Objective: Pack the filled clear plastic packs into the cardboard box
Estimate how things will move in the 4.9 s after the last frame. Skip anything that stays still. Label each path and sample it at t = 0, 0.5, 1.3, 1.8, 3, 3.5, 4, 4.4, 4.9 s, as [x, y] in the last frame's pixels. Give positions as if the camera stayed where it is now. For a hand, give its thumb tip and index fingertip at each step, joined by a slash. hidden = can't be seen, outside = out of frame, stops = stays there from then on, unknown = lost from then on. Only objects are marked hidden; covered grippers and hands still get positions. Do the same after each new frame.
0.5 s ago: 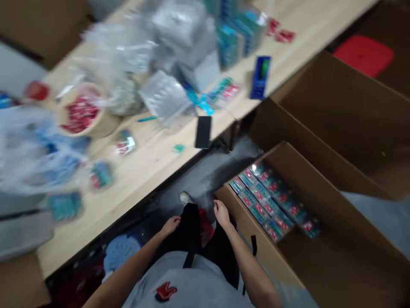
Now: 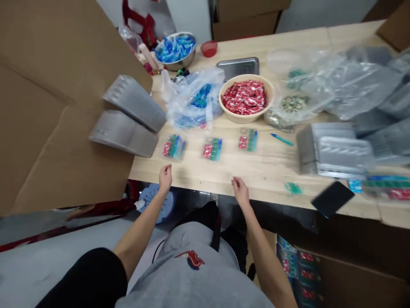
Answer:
stack of filled clear plastic packs: [174, 147] [179, 150] [201, 168] [287, 240] outside outside outside [281, 288] [278, 286]
left hand: [169, 168]/[171, 165] [175, 146]/[176, 149] [187, 158]/[194, 162] [282, 236]/[276, 229] unknown
right hand: [234, 181]/[232, 179] [178, 154]/[181, 153] [191, 185]/[205, 166] outside unknown

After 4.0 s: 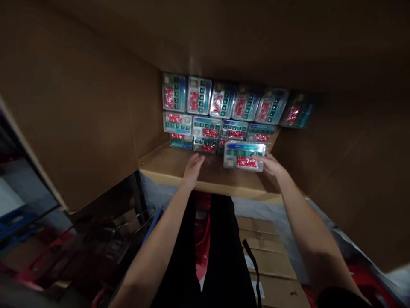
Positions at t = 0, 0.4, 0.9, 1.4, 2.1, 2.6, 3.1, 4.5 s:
stack of filled clear plastic packs: [245, 157] [236, 134] [237, 134] [232, 140] stops
left hand: [204, 157]/[200, 155] [205, 140]/[203, 141] [203, 132]/[205, 134] [180, 220]/[182, 215] outside outside unknown
right hand: [250, 159]/[252, 151] [241, 133]/[244, 127] [239, 132]/[248, 128] [217, 199]/[214, 187] [27, 274]/[37, 256] outside outside unknown

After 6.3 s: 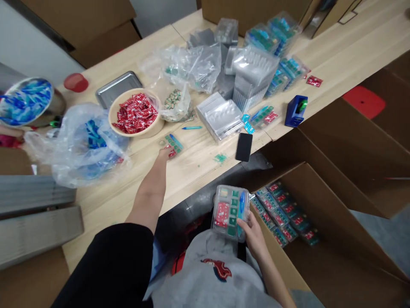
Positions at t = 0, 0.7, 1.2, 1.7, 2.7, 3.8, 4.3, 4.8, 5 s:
stack of filled clear plastic packs: [230, 212] [227, 207] [244, 216] [248, 229] [246, 247] [204, 207] [212, 179] [218, 175] [214, 177]
filled clear plastic pack: [171, 145] [198, 176] [230, 206] [242, 220] [241, 239] [199, 208] [207, 184] [212, 179] [207, 181]
filled clear plastic pack: [264, 117] [264, 117] [264, 117] [264, 117] [264, 117] [264, 117] [266, 118] [280, 114] [275, 131]
left hand: [171, 144]/[171, 146] [194, 179]/[195, 178] [230, 215]/[225, 195] [246, 238]/[236, 201] [245, 248]/[235, 213] [200, 203]/[198, 200] [210, 173]/[207, 175] [214, 170]/[212, 172] [210, 175]/[207, 178]
right hand: [237, 218]/[237, 210] [234, 216]/[235, 207] [250, 231]/[250, 215] [270, 248]/[260, 221] [253, 255]/[249, 232] [273, 131]/[273, 132] [267, 124]/[271, 125] [277, 120]/[282, 124] [270, 141]/[272, 140]

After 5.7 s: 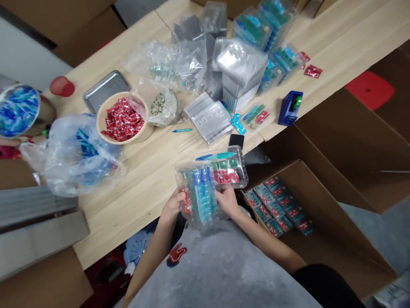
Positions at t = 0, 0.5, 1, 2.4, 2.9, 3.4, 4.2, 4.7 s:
stack of filled clear plastic packs: [199, 195] [190, 212] [172, 200] [264, 260] [335, 288] [304, 252] [286, 227] [289, 228]
filled clear plastic pack: [194, 195] [185, 212] [166, 203] [260, 259] [335, 287] [304, 252] [286, 227] [289, 228]
filled clear plastic pack: [222, 169] [217, 193] [210, 181] [263, 251] [321, 278] [298, 249] hidden hidden
left hand: [190, 187]/[190, 186] [182, 211]/[183, 197] [157, 201]/[164, 202] [232, 223]/[235, 223] [319, 279]/[305, 262] [292, 248]/[285, 237] [278, 223]/[276, 221] [276, 242]/[277, 240]
right hand: [206, 187]/[206, 182] [227, 163]/[220, 170] [222, 183]/[214, 174] outside/[277, 248] [334, 305]/[319, 279] [303, 260]/[299, 251] [286, 230]/[286, 229] [291, 237]/[289, 235]

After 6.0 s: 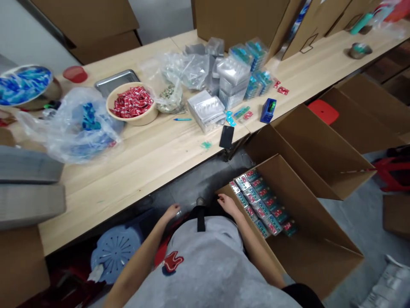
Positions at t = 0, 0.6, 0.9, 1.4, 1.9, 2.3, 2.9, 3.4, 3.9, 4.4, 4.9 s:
empty clear plastic tray: hidden hidden [188, 127] [188, 127] [188, 126] [181, 123] [170, 131] [163, 138] [156, 150] [151, 159] [149, 159]
left hand: [184, 207]/[182, 208] [186, 158]/[187, 155] [187, 152]/[190, 151] [199, 145]/[203, 143] [186, 137]/[189, 137] [179, 137]/[180, 136] [172, 141]/[173, 141] [168, 145]/[168, 144] [165, 156]/[164, 156] [159, 164]/[159, 163] [153, 165]/[154, 163]
right hand: [219, 200]/[217, 196] [220, 150]/[217, 149] [211, 149]/[206, 144] [210, 142]/[205, 142] [208, 138]/[206, 139] [191, 120]/[191, 125] [191, 125]/[194, 131] [189, 134]/[190, 138] [190, 136]/[187, 137] [187, 136]/[183, 139] [180, 133]/[179, 135]

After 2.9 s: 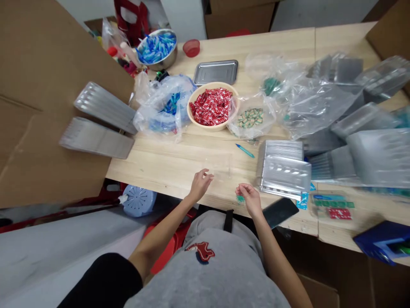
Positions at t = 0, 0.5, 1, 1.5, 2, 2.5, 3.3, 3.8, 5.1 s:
empty clear plastic tray: [218, 166] [208, 166] [197, 166] [187, 172] [185, 170] [184, 167] [193, 151] stops
black smartphone: [279, 212] [279, 212] [279, 212] [279, 212] [279, 212] [279, 212] [279, 212] [276, 215] [282, 220]
left hand: [211, 179]/[214, 177] [205, 178]/[207, 175] [199, 178]/[199, 176] [189, 182]/[190, 180] [183, 181]/[186, 178] [171, 175]/[176, 171] [138, 171]/[141, 171] [186, 153]/[190, 153] [293, 243]/[297, 218]
right hand: [240, 187]/[240, 187] [233, 183]/[232, 185] [235, 179]/[232, 174] [233, 175]/[227, 174] [227, 172]/[225, 170] [185, 163]/[191, 165] [197, 161]/[201, 164] [273, 228]/[275, 229] [301, 254]/[291, 230]

